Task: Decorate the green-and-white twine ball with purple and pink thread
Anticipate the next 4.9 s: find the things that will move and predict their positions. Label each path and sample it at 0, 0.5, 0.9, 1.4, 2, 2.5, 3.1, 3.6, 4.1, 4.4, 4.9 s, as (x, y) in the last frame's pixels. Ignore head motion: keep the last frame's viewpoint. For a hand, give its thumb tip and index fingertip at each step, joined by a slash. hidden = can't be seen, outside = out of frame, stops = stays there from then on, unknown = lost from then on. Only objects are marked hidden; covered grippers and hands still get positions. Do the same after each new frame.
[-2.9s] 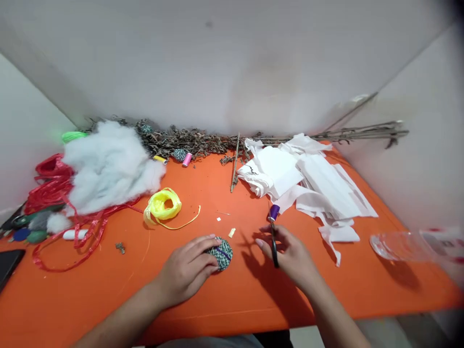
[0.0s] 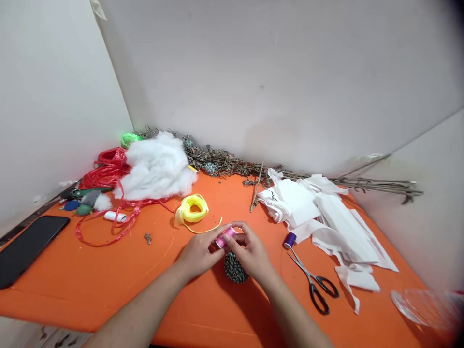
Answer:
pink thread spool: (225, 237) (222, 234) (223, 235) (230, 231) (237, 237) (232, 233) (234, 238) (231, 236) (229, 238) (232, 241) (235, 246)
left hand: (226, 247)/(231, 226) (225, 242)/(226, 225) (226, 242)/(228, 231) (223, 232)/(219, 231) (230, 246)/(232, 240) (227, 237)/(230, 235) (229, 243)/(235, 238) (226, 238)/(230, 237) (227, 240)/(234, 237) (225, 239)/(229, 235) (225, 241)/(229, 238)
right hand: (225, 236)/(225, 231) (266, 208)/(262, 212) (234, 236)/(232, 232) (240, 234)/(237, 235) (235, 241)/(234, 227) (240, 237)/(237, 226) (232, 241)/(230, 234) (250, 234)/(242, 241) (235, 235)/(232, 234) (240, 234)/(236, 236) (244, 237)/(241, 241)

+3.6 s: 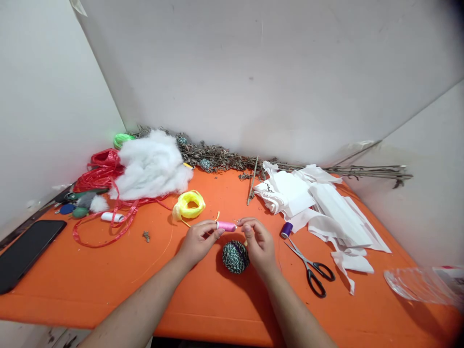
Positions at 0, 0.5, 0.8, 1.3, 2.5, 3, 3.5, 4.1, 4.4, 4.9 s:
green-and-white twine ball: (236, 256) (236, 256) (236, 256) (236, 256) (236, 256) (231, 241) (238, 258) (235, 253) stops
pink thread spool: (226, 226) (224, 227) (226, 227) (226, 226) (230, 242) (221, 241) (212, 239) stops
left hand: (223, 230)/(227, 229) (224, 232)/(231, 229) (222, 231)/(226, 227) (222, 233)/(226, 230) (230, 241)/(228, 238) (237, 256)/(229, 230) (236, 243)/(242, 247) (230, 234)/(242, 246) (230, 235)/(242, 243) (230, 236)/(240, 241)
right hand: (245, 225)/(238, 232) (232, 227)/(228, 226) (236, 225)/(233, 228) (241, 227)/(237, 232) (258, 223)/(254, 226) (248, 229)/(246, 232) (254, 218)/(250, 221) (258, 263)/(252, 260) (270, 241)/(264, 241) (264, 235)/(260, 234)

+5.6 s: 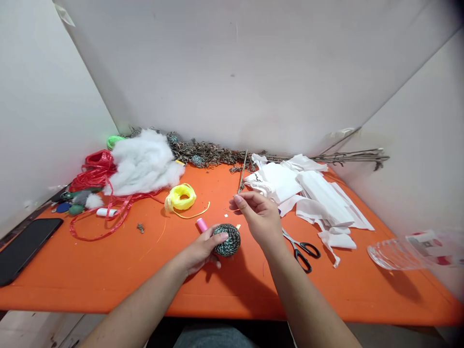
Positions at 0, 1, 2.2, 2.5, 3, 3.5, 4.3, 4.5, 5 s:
left hand: (228, 232)/(230, 231) (223, 224)/(233, 233) (232, 255)/(220, 213) (233, 256)/(221, 211) (233, 250)/(230, 229) (232, 236)/(229, 225) (235, 246)/(232, 226) (235, 250)/(232, 227) (237, 257)/(234, 229)
right hand: (236, 196)/(235, 199) (235, 265)/(227, 264) (224, 234)/(219, 233) (223, 227)/(217, 231) (238, 210)/(232, 214) stops

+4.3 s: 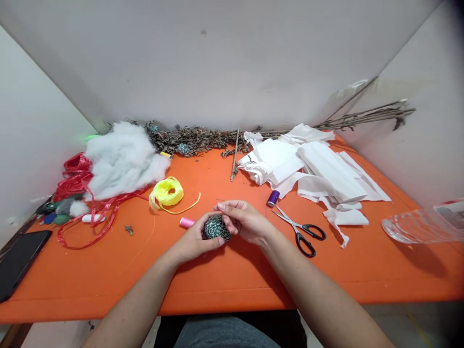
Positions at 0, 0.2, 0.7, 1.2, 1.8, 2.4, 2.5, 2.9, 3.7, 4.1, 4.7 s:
green-and-white twine ball: (217, 229) (219, 230) (219, 234) (220, 233) (223, 236) (225, 235) (225, 235) (226, 234) (226, 236) (214, 224) (194, 191)
left hand: (225, 240)/(223, 217) (225, 245)/(223, 218) (227, 253)/(225, 220) (225, 247)/(224, 218) (227, 253)/(226, 220) (228, 254)/(225, 222) (228, 254)/(226, 223) (226, 251)/(226, 219) (222, 252)/(225, 220) (218, 240)/(208, 209) (200, 196)/(193, 187)
right hand: (220, 205)/(215, 210) (221, 204)/(216, 208) (221, 204)/(216, 208) (222, 203)/(217, 207) (224, 200)/(221, 205) (222, 199)/(222, 206) (222, 199)/(222, 207) (221, 201)/(221, 207) (218, 209)/(219, 210) (220, 206)/(208, 210) (212, 213)/(209, 206)

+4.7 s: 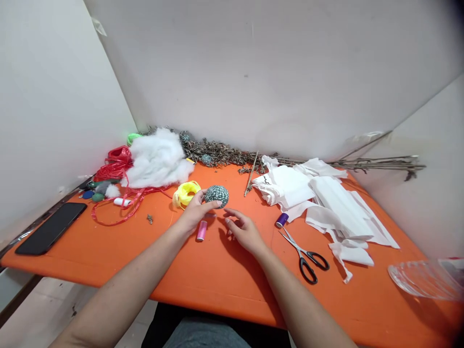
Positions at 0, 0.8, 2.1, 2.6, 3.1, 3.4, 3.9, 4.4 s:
green-and-white twine ball: (216, 197) (219, 197) (220, 204) (221, 206) (225, 212) (227, 215) stops
pink thread spool: (202, 231) (249, 238) hidden hidden (296, 260) stops
left hand: (222, 202)/(215, 194) (225, 202)/(217, 191) (226, 206)/(220, 201) (228, 211)/(221, 202) (233, 219)/(227, 206) (234, 221)/(228, 208) (234, 220)/(227, 211) (234, 219)/(227, 212)
right hand: (227, 220)/(224, 213) (267, 233)/(254, 232) (236, 230)/(233, 233) (237, 233)/(233, 238) (237, 217)/(237, 223) (237, 213)/(238, 217) (234, 212)/(234, 216) (233, 212)/(233, 216)

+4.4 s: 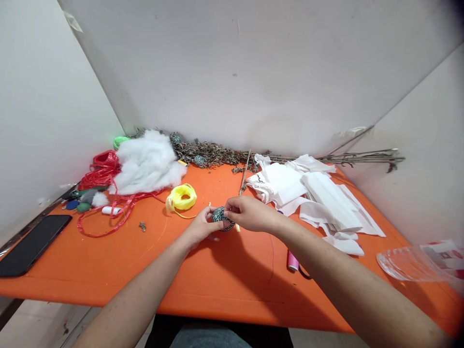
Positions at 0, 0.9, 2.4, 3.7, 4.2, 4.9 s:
green-and-white twine ball: (223, 218) (226, 222) (230, 230) (232, 237) (232, 241) (233, 241)
left hand: (230, 221)/(222, 214) (230, 230)/(225, 216) (231, 236)/(233, 218) (234, 250)/(237, 223) (235, 241)/(238, 227) (235, 248)/(236, 221)

